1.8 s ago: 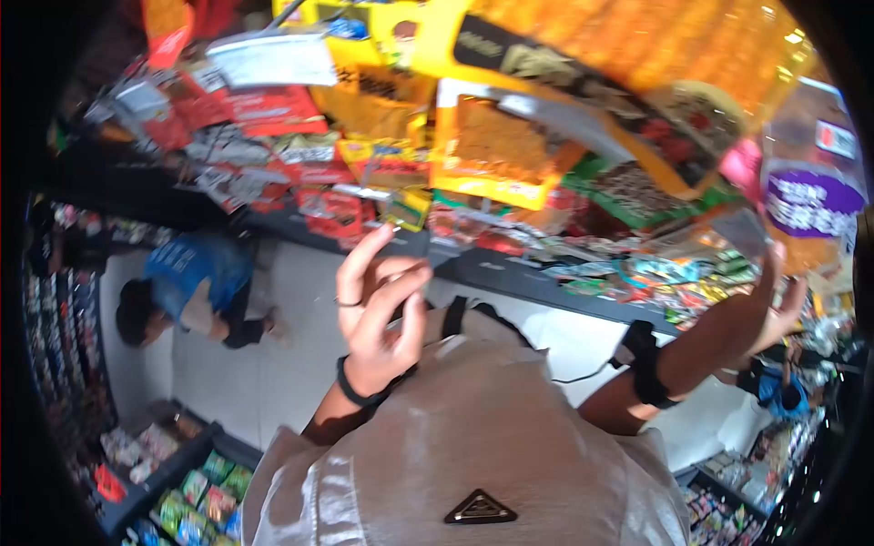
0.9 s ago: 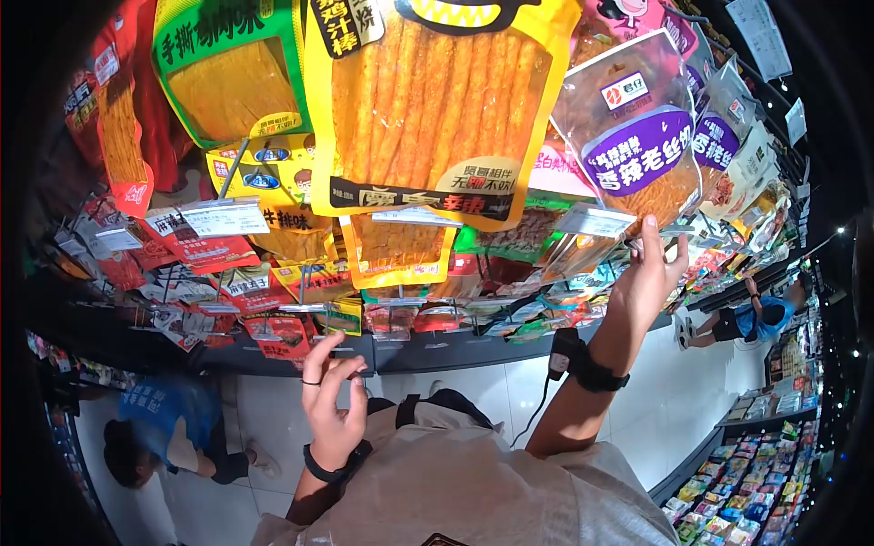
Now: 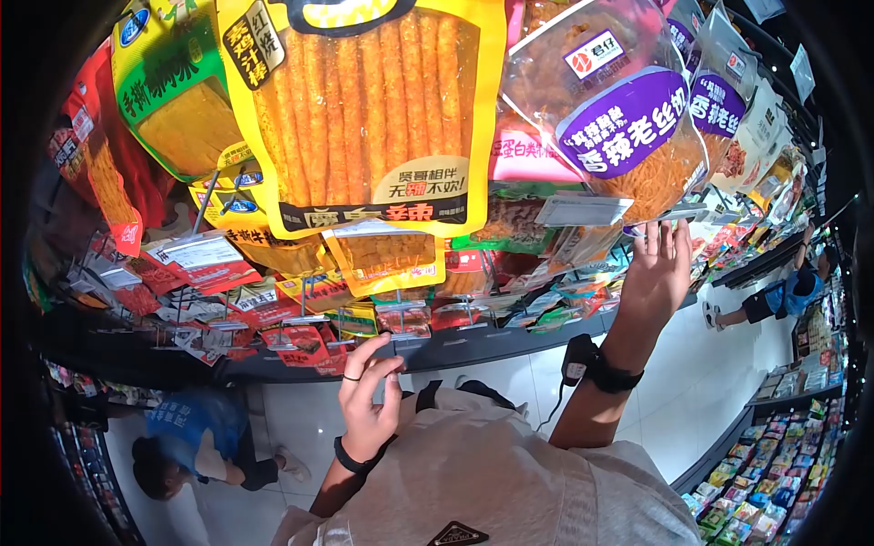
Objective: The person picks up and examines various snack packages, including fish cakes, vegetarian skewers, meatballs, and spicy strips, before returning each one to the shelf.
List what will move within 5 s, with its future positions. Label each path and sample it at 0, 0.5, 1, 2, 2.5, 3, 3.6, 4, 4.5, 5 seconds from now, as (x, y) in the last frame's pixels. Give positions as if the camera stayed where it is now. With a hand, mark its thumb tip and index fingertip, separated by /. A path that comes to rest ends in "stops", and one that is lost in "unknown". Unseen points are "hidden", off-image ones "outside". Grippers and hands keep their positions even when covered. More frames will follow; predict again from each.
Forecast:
clear spicy shreds packet with purple label: (610, 112) (610, 112) (615, 117) (801, 210) (743, 154) (742, 136) (727, 138) (727, 138) hidden hidden
left hand: (391, 374)/(396, 360) (439, 375)/(450, 359) (432, 375)/(438, 361) (400, 375)/(406, 361) (391, 375)/(398, 361) (393, 382)/(398, 368) (401, 381)/(408, 369) (385, 383)/(393, 370) (361, 413)/(367, 407) (312, 421)/(314, 415)
right hand: (685, 234)/(680, 221) (693, 218)/(718, 226) (680, 171)/(698, 148) (784, 245)/(781, 212) (762, 226)/(759, 212) (763, 205)/(762, 193) (757, 259)/(758, 246) (585, 308)/(580, 331) (436, 364)/(455, 380) (400, 386)/(418, 405)

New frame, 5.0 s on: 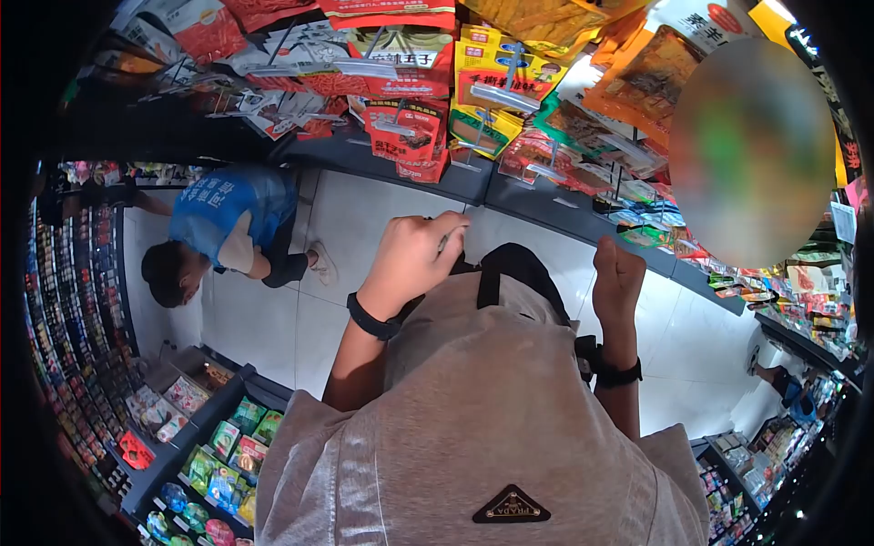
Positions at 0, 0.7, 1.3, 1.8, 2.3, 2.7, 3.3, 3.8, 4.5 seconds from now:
clear spicy sticks packet with red label: hidden hidden (520, 161) (520, 161) (520, 161) (522, 176) (499, 203) (492, 207) (501, 206)
left hand: (459, 234)/(464, 227) (474, 303)/(464, 312) (459, 224)/(462, 228) (503, 227)/(504, 225) (490, 212)/(488, 207) (490, 215)/(487, 207) (489, 224)/(489, 219) (480, 221)/(481, 224) (482, 220)/(478, 219)
right hand: (603, 238)/(604, 269) (637, 280)/(625, 313) (500, 226)/(500, 226) (525, 196)/(523, 194) (531, 186)/(545, 179) (527, 187)/(525, 182) (516, 213)/(510, 208) (505, 219)/(502, 215) (513, 216)/(510, 216)

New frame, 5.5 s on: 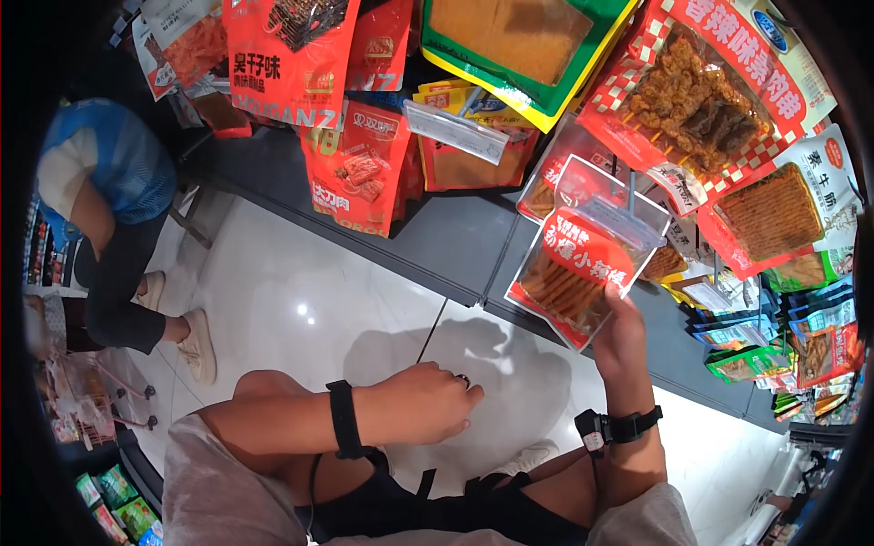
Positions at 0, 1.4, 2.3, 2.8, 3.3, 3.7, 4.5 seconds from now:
clear spicy sticks packet with red label: (584, 254) (581, 211) stops
white and yellow garlic tofu strips packet with red logo: (668, 254) (650, 276) (626, 313) (513, 360) (529, 337) (527, 331) (618, 310)
left hand: (460, 422)/(457, 400) (453, 416)/(459, 388) (465, 426)/(481, 382) (498, 376)/(502, 376) (495, 350)/(505, 337) (488, 351)/(496, 345) (466, 426)/(480, 388)
right hand: (612, 284)/(599, 272) (693, 283)/(692, 273) (673, 315)/(662, 304) (573, 339)/(544, 330) (571, 338)/(557, 325) (571, 335)/(556, 320) (644, 319)/(642, 305)

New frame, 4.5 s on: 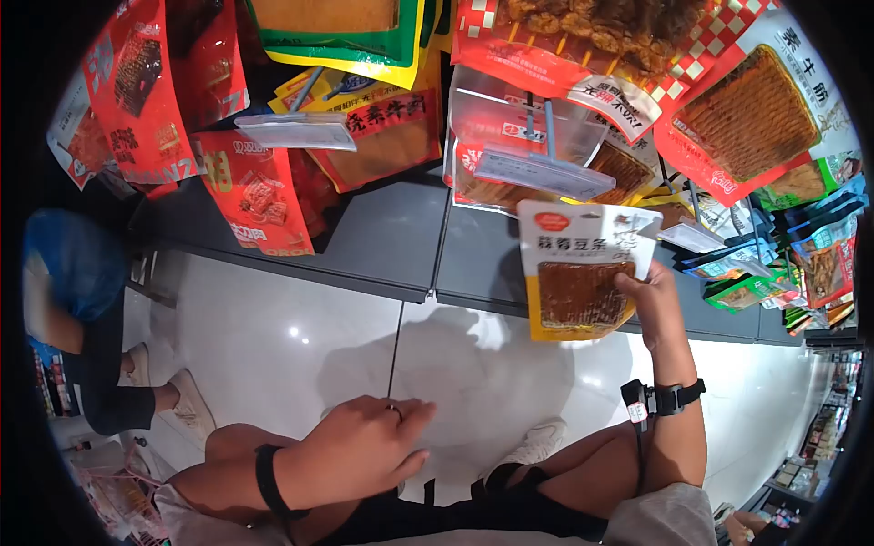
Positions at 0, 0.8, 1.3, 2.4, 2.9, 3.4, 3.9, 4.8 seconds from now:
white and yellow garlic tofu strips packet with red logo: (584, 273) (611, 254) (668, 230) stops
yellow and white spicy strips packet with cartoon woman: hidden hidden hidden (681, 252) (682, 281) (667, 322) (473, 358) (422, 355)
left hand: (420, 454)/(424, 410) (417, 449)/(423, 411) (424, 449)/(437, 409) (423, 465)/(442, 427) (417, 470)/(436, 433) (418, 470)/(430, 433) (438, 502)/(433, 425) (390, 369)/(400, 346)
right hand: (618, 276)/(613, 259) (657, 254)/(661, 234) (673, 243)/(671, 234) (716, 252)/(714, 251) (738, 269)/(735, 263) (687, 265)/(675, 268) (520, 292)/(498, 308) (476, 414)/(454, 365)

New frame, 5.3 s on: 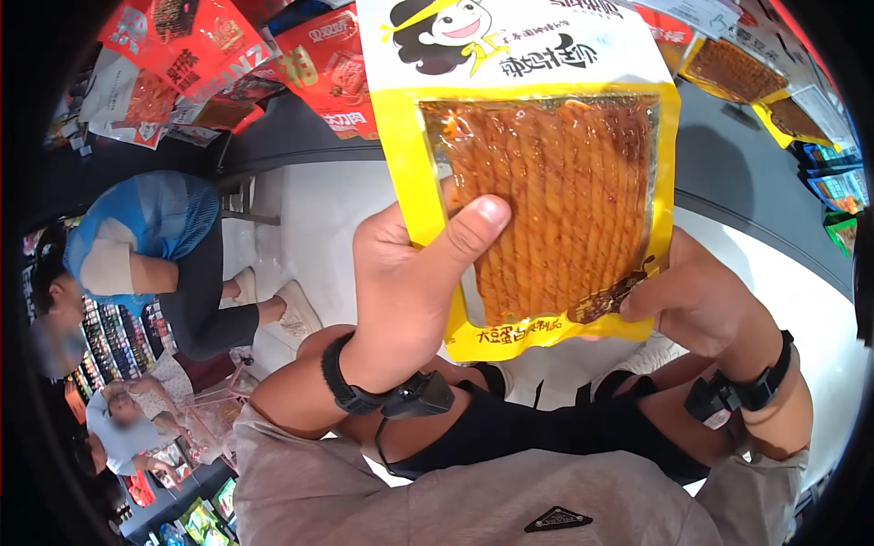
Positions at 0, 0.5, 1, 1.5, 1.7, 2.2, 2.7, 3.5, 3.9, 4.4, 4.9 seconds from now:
yellow and white spicy strips packet with cartoon woman: (533, 164) (550, 187) (605, 118) (602, 128) (606, 126) (603, 122) (563, 132) (803, 190) (810, 197) (802, 172) (807, 180)
left hand: (487, 204)/(499, 177) (450, 184)/(480, 177) (510, 225)/(525, 213) (513, 224)/(517, 235) (513, 236)/(513, 249) (506, 234)/(502, 249) (512, 213)/(520, 207) (522, 374)/(552, 332) (526, 367)/(556, 324) (529, 363)/(560, 320) (531, 349)/(555, 307)
right hand: (623, 308)/(575, 240) (607, 319)/(573, 263) (634, 240)/(615, 199) (627, 268)/(610, 217) (631, 269)/(610, 220) (626, 267)/(603, 218) (617, 297)/(593, 247) unknown

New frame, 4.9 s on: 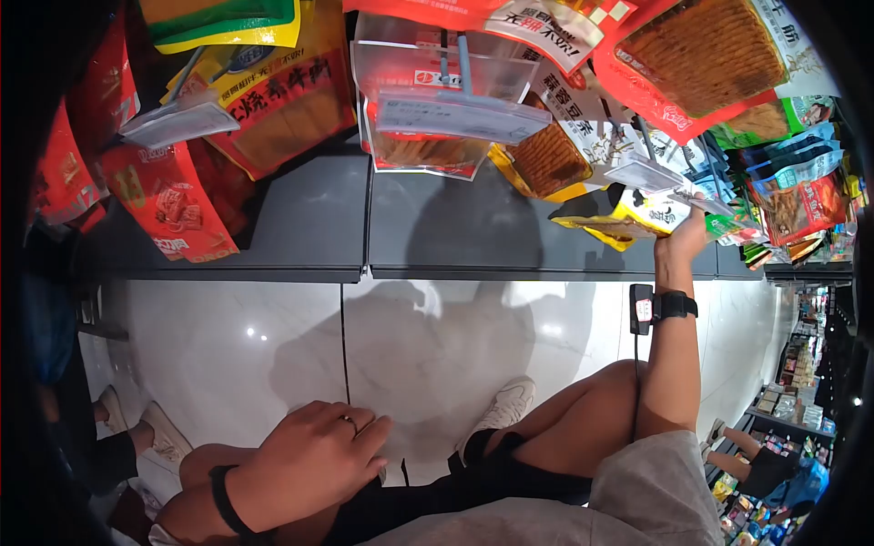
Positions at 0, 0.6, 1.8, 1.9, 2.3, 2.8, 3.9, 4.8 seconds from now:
clear spicy sticks packet with red label: (430, 120) (430, 120) (430, 120) (430, 120) (430, 120) (430, 120) (416, 113) (472, 220)
yellow and white spicy strips packet with cartoon woman: (631, 218) (641, 206) (630, 187) stops
left hand: (374, 463)/(382, 427) (373, 456)/(381, 418) (348, 457)/(347, 424) (352, 456)/(348, 426) (404, 485)/(398, 476) outside outside (331, 517)/(333, 488)
right hand: (698, 192)/(692, 189) (710, 197)/(696, 183) (530, 246)/(537, 253) (504, 261)/(517, 264) (434, 358)/(437, 359) (327, 417)/(311, 407) (441, 154)/(444, 141) (476, 184)/(458, 190)

